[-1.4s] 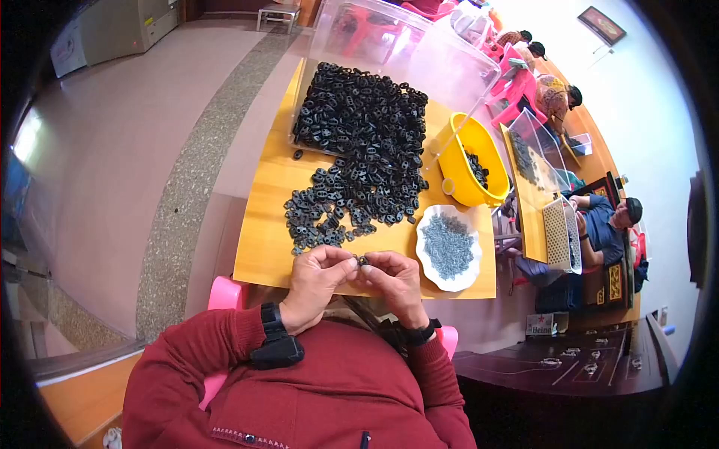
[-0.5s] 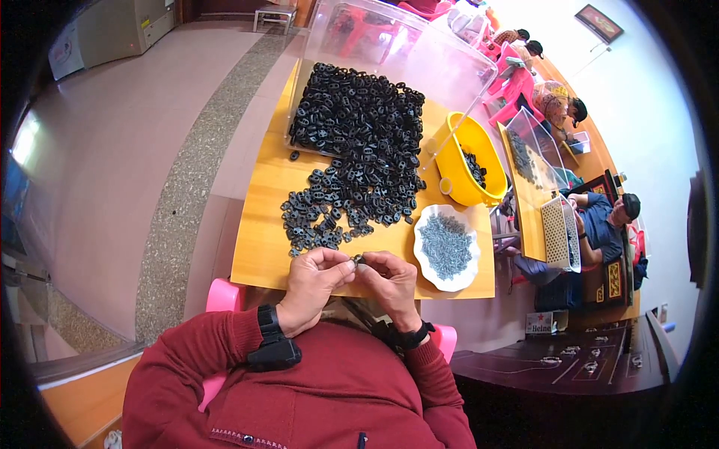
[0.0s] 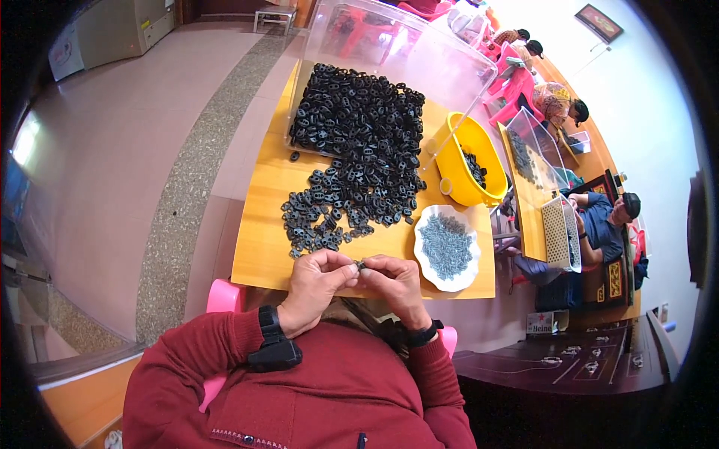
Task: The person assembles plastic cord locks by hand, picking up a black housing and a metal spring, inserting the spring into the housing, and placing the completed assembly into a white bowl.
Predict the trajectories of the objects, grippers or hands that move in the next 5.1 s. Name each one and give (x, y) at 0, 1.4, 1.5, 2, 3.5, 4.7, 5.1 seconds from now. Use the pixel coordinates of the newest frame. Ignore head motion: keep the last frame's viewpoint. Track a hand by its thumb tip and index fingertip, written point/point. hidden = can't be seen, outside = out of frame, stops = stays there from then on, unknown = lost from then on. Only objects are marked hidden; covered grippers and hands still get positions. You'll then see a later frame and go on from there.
black plastic cord lock: (359, 265) (365, 264) (365, 264) (365, 265) (388, 264) hidden hidden
left hand: (352, 267)/(352, 263) (357, 269)/(355, 266) (357, 269)/(356, 266) (358, 269)/(356, 266) (366, 273)/(367, 268) stops
right hand: (366, 271)/(362, 264) (373, 269)/(369, 259) (373, 270)/(369, 259) (374, 271)/(369, 259) (400, 264)/(394, 257) (373, 236)/(373, 230) (379, 235)/(378, 233)

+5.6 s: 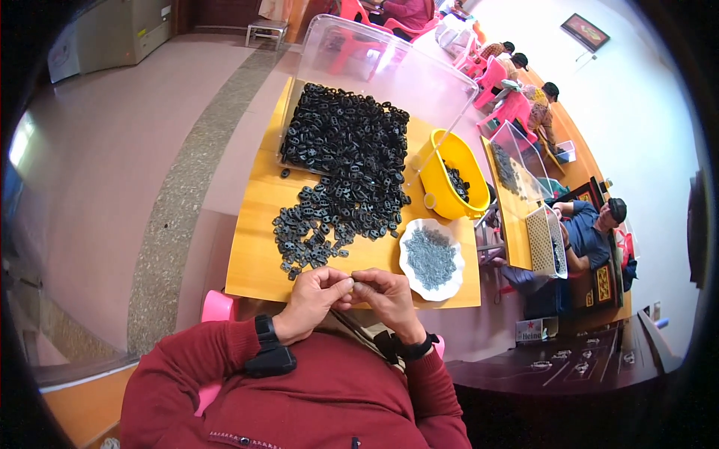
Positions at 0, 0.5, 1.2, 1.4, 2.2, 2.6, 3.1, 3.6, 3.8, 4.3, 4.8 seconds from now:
flat black cord lock plunger: (352, 280) (349, 286) (352, 286) (353, 286) (353, 287) (356, 288) stops
small metal spring: hidden hidden hidden hidden (419, 263) (359, 286) (358, 288) stops
right hand: (356, 285)/(353, 276) (386, 281)/(388, 275) (421, 268)/(424, 266) (423, 267)/(425, 266) (420, 269)/(419, 264) (367, 286)/(363, 283) (363, 287)/(359, 283) (362, 289)/(358, 284) (363, 290)/(359, 286) (363, 289)/(358, 286) (359, 294)/(356, 293)

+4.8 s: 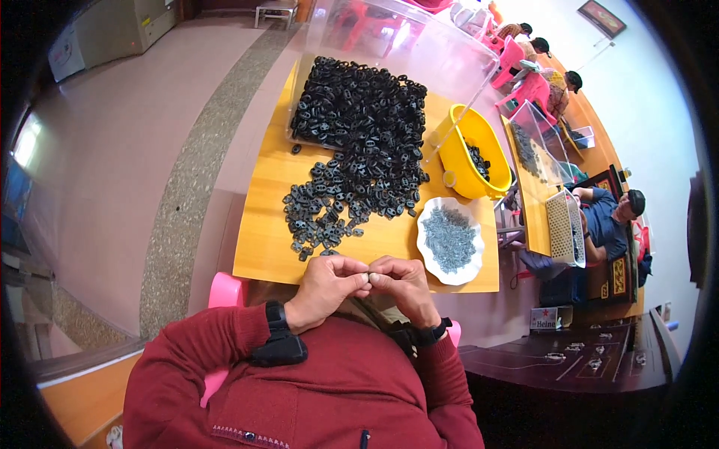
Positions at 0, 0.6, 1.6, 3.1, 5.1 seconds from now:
flat black cord lock plunger: (368, 276) (368, 269) (357, 255) (360, 257) (366, 258)
small metal spring: (370, 275) (373, 268) (363, 252) hidden hidden
black oval cord lock housing: hidden hidden (362, 192) (364, 257) (370, 256)
left hand: (365, 276)/(369, 272) (363, 268)/(365, 262) (356, 256)/(355, 252) (354, 257)/(354, 251) (358, 261)/(359, 257)
right hand: (374, 276)/(370, 276) (385, 259)/(381, 255) (372, 197)/(371, 188) (371, 263)/(367, 256) (377, 261)/(373, 250)

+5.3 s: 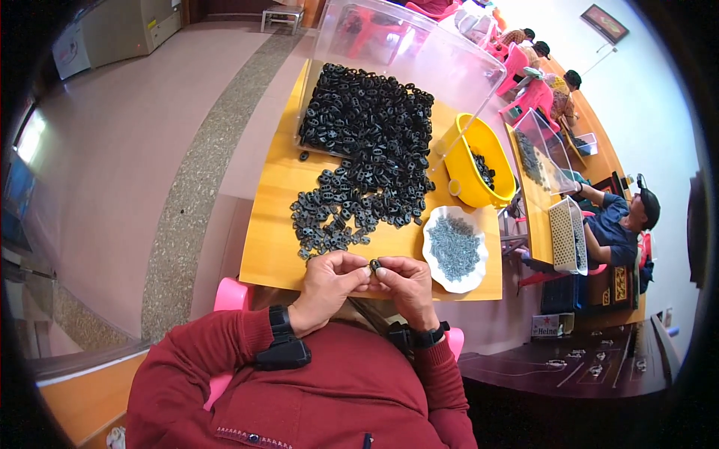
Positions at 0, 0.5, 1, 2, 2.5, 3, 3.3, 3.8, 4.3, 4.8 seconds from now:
black oval cord lock housing: (374, 265) (374, 266) (372, 268) (466, 236) hidden hidden hidden hidden hidden hidden
flat black cord lock plunger: hidden hidden hidden hidden hidden (365, 240) (362, 241) (372, 250) (373, 271) (371, 271)
left hand: (366, 270)/(365, 265) (368, 271)/(367, 267) (371, 275)/(373, 264) (370, 271)/(373, 266) (370, 271)/(372, 267) (376, 280)/(380, 278) (381, 285)/(384, 285) (371, 268)/(373, 266) stops
right hand: (382, 271)/(378, 260) (381, 272)/(376, 264) (382, 273)/(376, 268) (473, 240)/(467, 234) (485, 201)/(481, 196) (376, 250)/(377, 239) (369, 247)/(371, 236) (378, 252)/(378, 249) (378, 275)/(374, 270) (444, 259)/(445, 253)

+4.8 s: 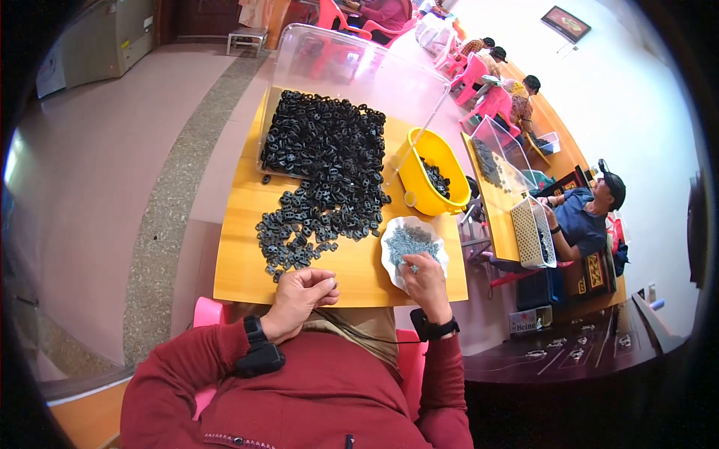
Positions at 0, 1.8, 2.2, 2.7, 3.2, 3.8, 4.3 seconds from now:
flat black cord lock plunger: (335, 282) (337, 287) (337, 287) (337, 288) (337, 288) (343, 291) (345, 295)
small metal spring: hidden hidden hidden (417, 253) (415, 251) (358, 288) (348, 296)
right hand: (406, 266)/(406, 260) (412, 264)/(411, 258) (414, 262)/(412, 256) (416, 259)/(416, 253) (417, 258)/(414, 254) (362, 288)/(363, 279) (349, 301)/(350, 291)

